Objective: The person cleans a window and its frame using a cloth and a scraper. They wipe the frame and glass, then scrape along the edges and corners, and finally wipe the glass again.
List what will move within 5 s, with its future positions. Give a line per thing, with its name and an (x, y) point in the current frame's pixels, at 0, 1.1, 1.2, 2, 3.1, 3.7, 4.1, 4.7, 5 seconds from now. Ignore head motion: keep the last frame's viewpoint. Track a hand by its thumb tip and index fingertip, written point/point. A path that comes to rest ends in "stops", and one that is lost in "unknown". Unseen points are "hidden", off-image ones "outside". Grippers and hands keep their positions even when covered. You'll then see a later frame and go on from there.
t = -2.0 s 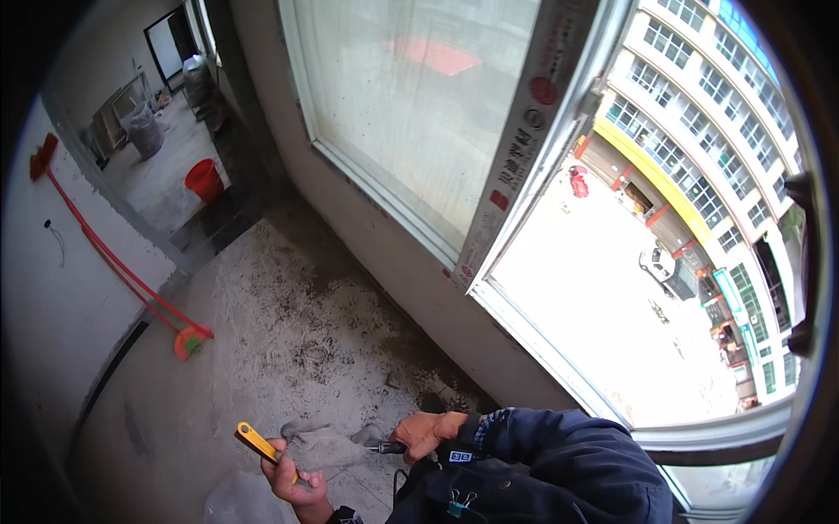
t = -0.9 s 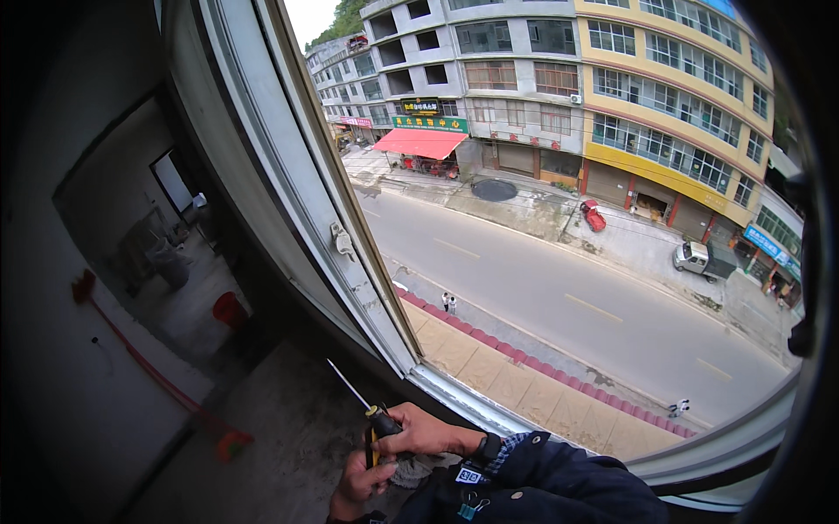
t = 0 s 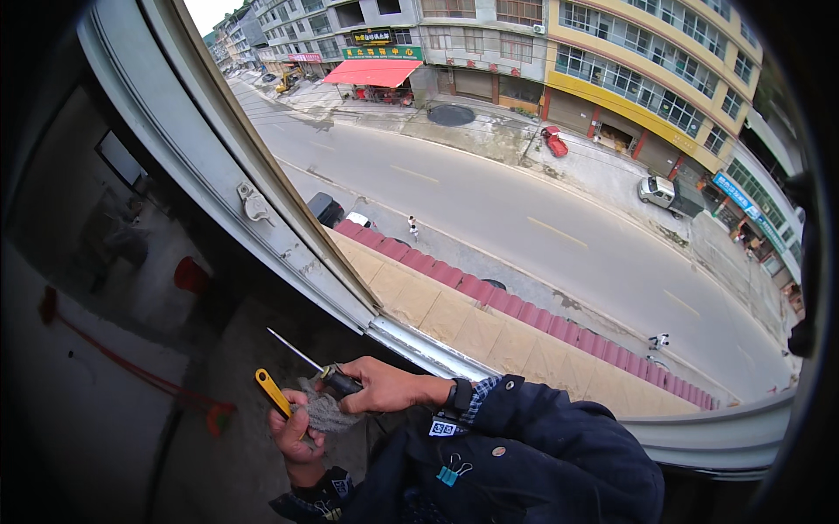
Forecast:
yellow scraper: (277, 397) (284, 404) (283, 405) hidden (274, 391) (233, 405) (235, 380) (238, 362) (239, 350)
black-handled screwdriver: (326, 373) (320, 345) (319, 345) (315, 315) (355, 279) (381, 284) (376, 298) (361, 376) (363, 375)
gray cloth: (328, 409) (323, 406) (322, 407) (311, 380) (333, 357) (320, 383) (309, 392) (312, 367) (309, 360)
left hand: (296, 411)/(300, 399) (302, 417)/(298, 392) (302, 417)/(297, 391) (352, 409)/(356, 415) (291, 390)/(290, 385) (245, 409)/(246, 395) (246, 380)/(253, 369) (251, 355)/(262, 346) (253, 342)/(266, 335)
right hand: (345, 405)/(325, 393) (319, 387)/(313, 378) (318, 387)/(311, 378) (313, 364)/(299, 356) (343, 323)/(327, 313) (370, 311)/(369, 310) (365, 318)/(384, 331) (369, 398)/(383, 381) (372, 398)/(381, 380)

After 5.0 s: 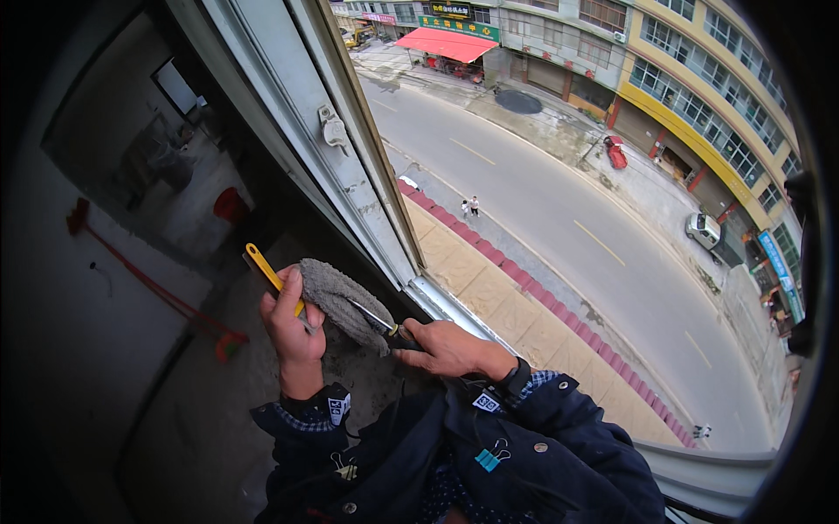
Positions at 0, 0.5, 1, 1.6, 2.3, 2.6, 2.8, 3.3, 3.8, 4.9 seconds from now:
yellow scraper: (273, 279) (297, 268) (314, 245) (362, 255) (354, 271) (325, 254) (321, 247) (322, 244) (327, 219) (328, 220)
black-handled screwdriver: (395, 331) (419, 298) (416, 314) (426, 252) (416, 207) (416, 206) (402, 175) (371, 8) hidden hidden
gray cloth: (345, 303) (394, 270) (381, 276) (415, 207) (398, 198) (399, 195) (386, 159) (354, 47) outside outside
left hand: (290, 273)/(306, 268) (317, 267)/(336, 254) (329, 244)/(341, 239) (377, 254)/(394, 249) (371, 272)/(385, 271) (341, 251)/(356, 253) (337, 246)/(353, 251) (338, 242)/(354, 248) (340, 211)/(353, 221) (342, 212)/(353, 220)
right hand: (398, 357)/(411, 340) (411, 325)/(426, 314) (414, 340)/(425, 322) (412, 284)/(428, 268) (412, 223)/(430, 220) (410, 220)/(426, 213) (394, 192)/(412, 187) (360, 26)/(395, 38) unknown

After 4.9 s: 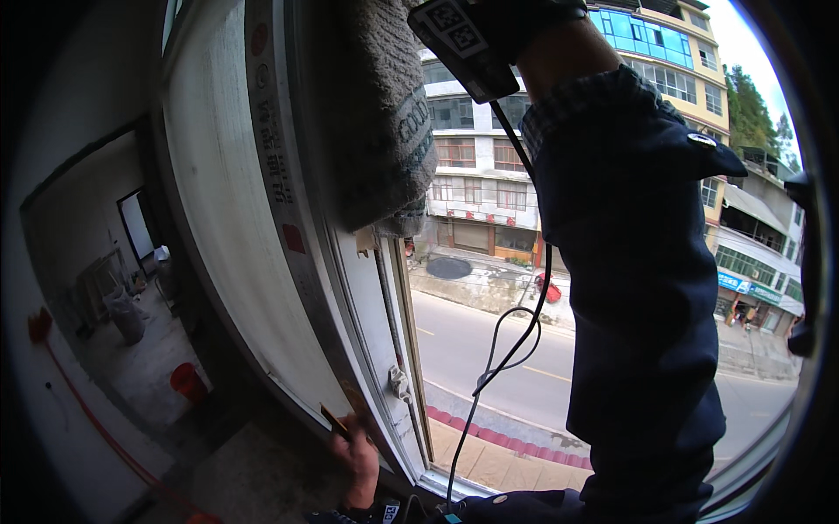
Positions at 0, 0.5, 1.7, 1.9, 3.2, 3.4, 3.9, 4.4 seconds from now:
yellow scraper: (336, 423) (340, 423) (340, 444) (354, 453) (399, 484) (401, 484) (397, 492) (403, 500)
black-handled screwdriver: hidden hidden hidden hidden (432, 432) (434, 444) (438, 464) (445, 473)
gray cloth: (387, 118) (420, 117) (416, 365) (420, 405) (457, 457) (450, 463) (440, 461) (441, 462)
left hand: (350, 416)/(359, 422) (354, 417)/(363, 430) (357, 440)/(366, 453) (371, 449)/(380, 460) (412, 486)/(414, 496) (416, 486)/(415, 495) (411, 492)/(412, 502) (418, 500)/(417, 509)
right hand: outside outside (448, 403)/(430, 362) (451, 429)/(435, 396) (457, 437)/(460, 431) (450, 447)/(450, 442) (454, 476)/(459, 474) (452, 486)/(460, 484)

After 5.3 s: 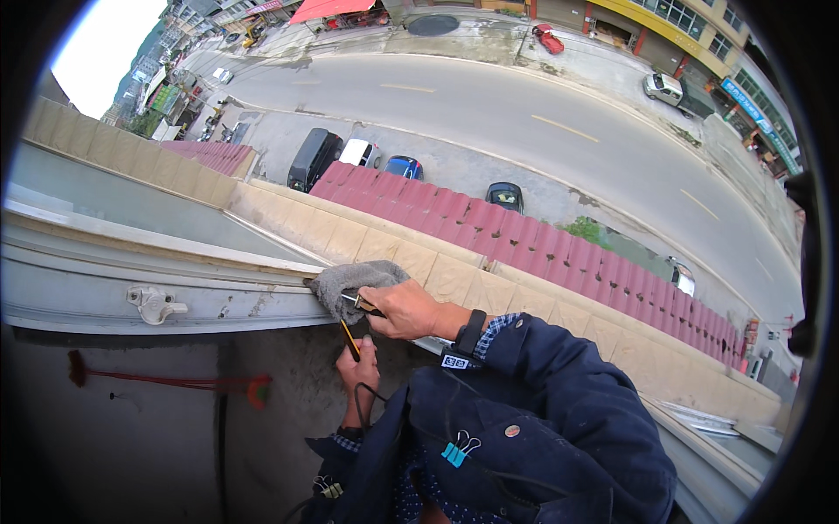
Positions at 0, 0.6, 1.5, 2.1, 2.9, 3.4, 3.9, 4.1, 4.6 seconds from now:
yellow scraper: (350, 341) (339, 344) (332, 350) (332, 357) (332, 347) (272, 365) (185, 386) (172, 391) (211, 362)
black-handled screwdriver: (361, 303) (367, 304) (271, 290) (309, 307) (355, 325) (314, 351) (343, 363) (355, 362) (344, 363)
gray cloth: (354, 284) (359, 286) (244, 296) (340, 282) (330, 312) (284, 349) (255, 370) (245, 372) (275, 350)
left hand: (365, 337)/(370, 346) (354, 336)/(359, 344) (344, 344)/(352, 351) (346, 352)/(354, 359) (345, 343)/(350, 340) (342, 368)/(327, 343) (219, 390)/(205, 355) (200, 392)/(193, 356) (241, 361)/(233, 340)
right hand: (374, 319)/(372, 302) (376, 318)/(371, 297) (287, 304)/(275, 284) (352, 299)/(355, 276) (341, 339)/(349, 315) (308, 371)/(312, 345) (348, 381)/(349, 354) (364, 384)/(366, 361) (350, 387)/(347, 367)

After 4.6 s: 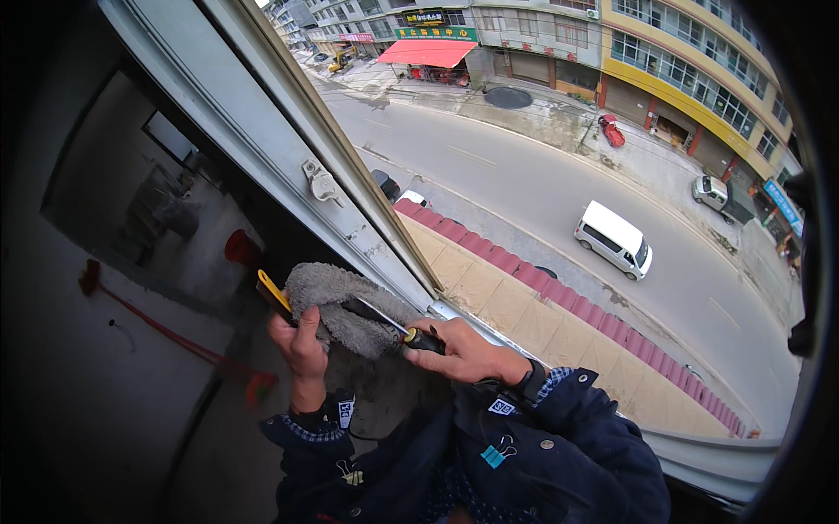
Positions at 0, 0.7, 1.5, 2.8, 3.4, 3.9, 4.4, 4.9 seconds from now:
yellow scraper: (275, 295) (321, 297) (325, 308) (319, 337) (365, 327) (352, 345) (360, 336) (359, 334)
black-handled screwdriver: (410, 337) (428, 329) (423, 330) (429, 330) (451, 329) (463, 323) (466, 330) (454, 348)
gray cloth: (346, 307) (374, 323) (382, 320) (369, 333) (405, 323) (402, 344) (407, 337) (408, 335)
left hand: (309, 304)/(307, 284) (346, 323)/(345, 309) (349, 323)/(341, 304) (336, 335)/(328, 315) (382, 334)/(374, 317) (379, 356)/(373, 341) (387, 350)/(373, 342) (382, 353)/(376, 334)
right hand: (410, 358)/(409, 343) (424, 342)/(432, 342) (426, 340)/(426, 339) (438, 336)/(439, 342) (450, 335)/(459, 336) (464, 333)/(471, 334) (468, 339)/(472, 340) (455, 355)/(462, 354)

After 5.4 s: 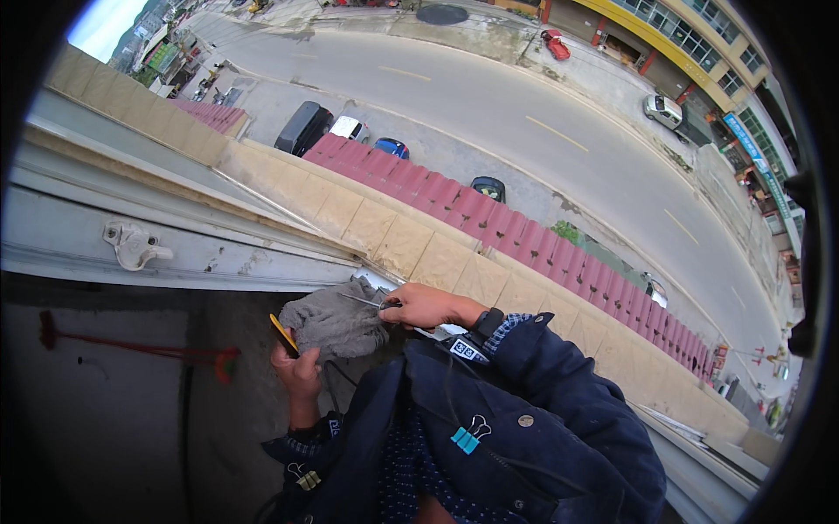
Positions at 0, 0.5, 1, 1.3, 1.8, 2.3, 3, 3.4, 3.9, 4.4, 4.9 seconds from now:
yellow scraper: (285, 335) (298, 342) (273, 374) (293, 359) (293, 350) (284, 334) (290, 337) (280, 327) (273, 322) (252, 322) (250, 325)
black-handled screwdriver: (384, 305) (387, 319) (387, 293) (375, 304) (368, 302) (361, 301) (350, 299) (325, 291) (312, 293) (286, 282) (270, 274)
gray cloth: (333, 322) (335, 330) (330, 339) (338, 338) (338, 337) (327, 326) (328, 329) (315, 322) (304, 319) (280, 315) (275, 316)
left hand: (310, 347)/(304, 329) (323, 357)/(309, 335) (306, 384)/(286, 357) (315, 371)/(309, 357) (316, 361)/(311, 347) (308, 345)/(300, 324) (312, 347)/(302, 332) (302, 337)/(293, 321) (295, 332)/(287, 316) (276, 335)/(270, 313) (279, 339)/(266, 309)
right hand: (381, 315)/(393, 321) (389, 330)/(403, 325) (385, 304)/(388, 308) (373, 314)/(381, 316) (366, 312)/(381, 313) (362, 314)/(373, 302) (350, 309)/(354, 295) (323, 304)/(324, 285) (310, 304)/(309, 280) (283, 296)/(286, 269) (261, 289)/(274, 263)

